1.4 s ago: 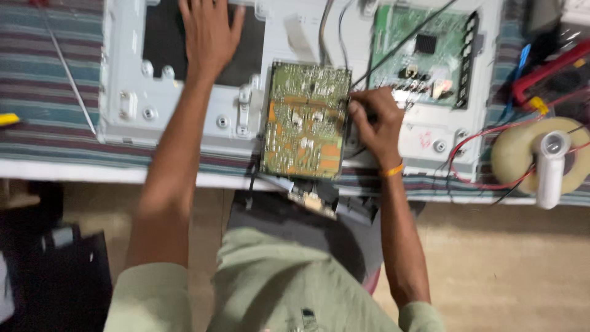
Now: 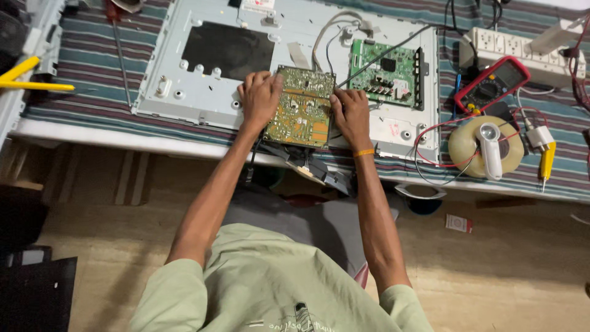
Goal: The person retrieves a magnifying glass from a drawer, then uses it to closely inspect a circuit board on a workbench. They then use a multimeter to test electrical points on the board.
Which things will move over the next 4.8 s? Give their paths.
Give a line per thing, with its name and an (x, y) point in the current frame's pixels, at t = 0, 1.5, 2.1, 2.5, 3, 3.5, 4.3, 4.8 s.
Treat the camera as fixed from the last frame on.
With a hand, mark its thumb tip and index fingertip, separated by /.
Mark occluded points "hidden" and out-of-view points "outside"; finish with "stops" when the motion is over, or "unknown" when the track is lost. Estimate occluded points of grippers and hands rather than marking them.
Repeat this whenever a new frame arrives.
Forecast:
green and orange circuit board: (301, 107) (314, 95) stops
left hand: (282, 77)/(276, 77) (269, 86)/(286, 60) (268, 88)/(285, 63) (268, 85)/(285, 62) (266, 83)/(288, 67) (265, 82)/(287, 66) (262, 79)/(290, 74) (264, 79)/(288, 72)
right hand: (333, 98)/(335, 92) (348, 112)/(361, 82) (347, 115)/(359, 80) (349, 115)/(360, 81) (360, 114)/(361, 82) (352, 113)/(359, 80) stops

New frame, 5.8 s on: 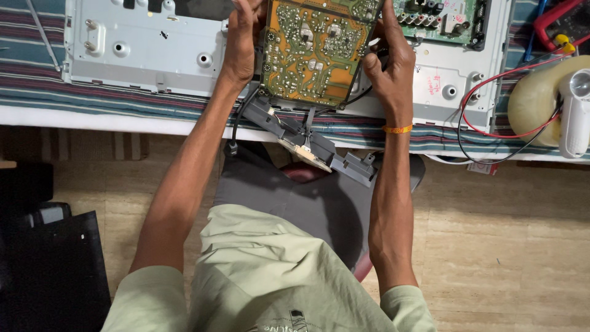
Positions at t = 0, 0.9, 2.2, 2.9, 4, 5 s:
left hand: (237, 11)/(280, 1) (235, 12)/outside (248, 11)/(265, 27) (254, 9)/(273, 13) (254, 18)/(270, 11) (253, 16)/(267, 10)

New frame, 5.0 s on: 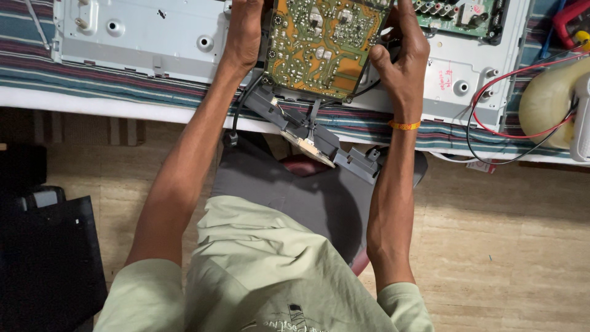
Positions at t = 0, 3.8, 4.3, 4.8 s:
green and orange circuit board: (328, 22) (301, 17) (301, 18) (294, 16)
white magnifying glass: (583, 120) (583, 120) (583, 120) outside
right hand: (371, 54)/outside outside/(581, 2) unknown

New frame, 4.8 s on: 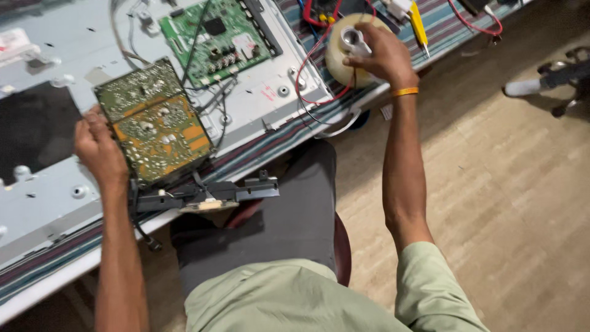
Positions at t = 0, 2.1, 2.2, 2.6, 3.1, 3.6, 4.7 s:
green and orange circuit board: (154, 121) (164, 116) (167, 113) (121, 135) (121, 135) (121, 135) (156, 118)
white magnifying glass: (358, 43) (390, 64) stops
yellow probe with red lead: (418, 25) hidden outside (174, 157) (191, 164) (202, 169) hidden
yellow probe with black lead: hidden hidden hidden hidden hidden (237, 178) (234, 129)
left hand: (89, 114)/(103, 111) (114, 104)/(116, 113) (121, 97)/(122, 106) (221, 130)/(179, 82) (162, 191)/(186, 142) (198, 168)/(188, 142) (65, 75)/(78, 72)

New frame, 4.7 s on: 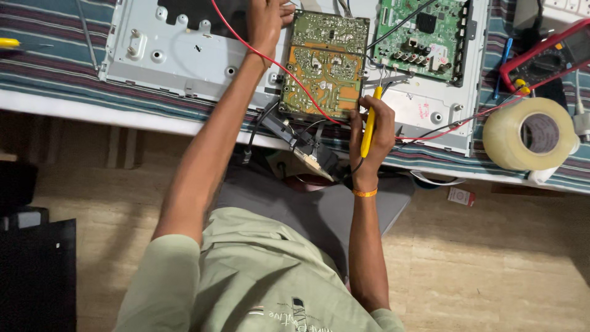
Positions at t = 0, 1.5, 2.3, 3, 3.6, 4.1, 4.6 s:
yellow probe with black lead: (371, 122) (366, 132) (377, 127) (373, 75) stops
left hand: outside (267, 5)/(272, 14) (272, 2)/(274, 12) (271, 1)/(275, 11) stops
right hand: (356, 109)/(367, 99) (358, 120)/(363, 109) (373, 114)/(377, 99) (366, 64)/(371, 59) (364, 60)/(369, 53) (364, 60)/(369, 54) (363, 62)/(367, 59)

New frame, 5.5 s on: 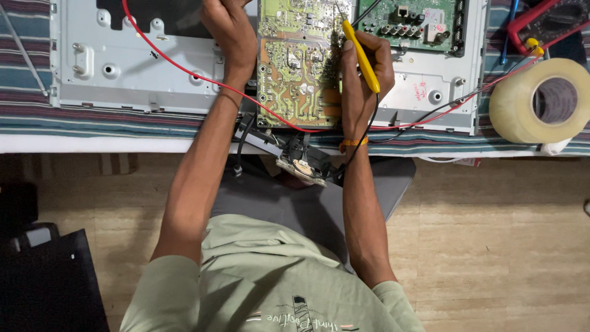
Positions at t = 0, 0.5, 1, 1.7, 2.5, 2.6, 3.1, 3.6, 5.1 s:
green and orange circuit board: (302, 57) (302, 58) (301, 58) (302, 57) (302, 57) (302, 57) (300, 57) (302, 57) (287, 66)
left hand: outside outside/(233, 2) outside/(230, 4) outside/(226, 8) outside/(228, 14) outside/(227, 14) outside/(223, 14) outside/(225, 17) outside/(204, 9)

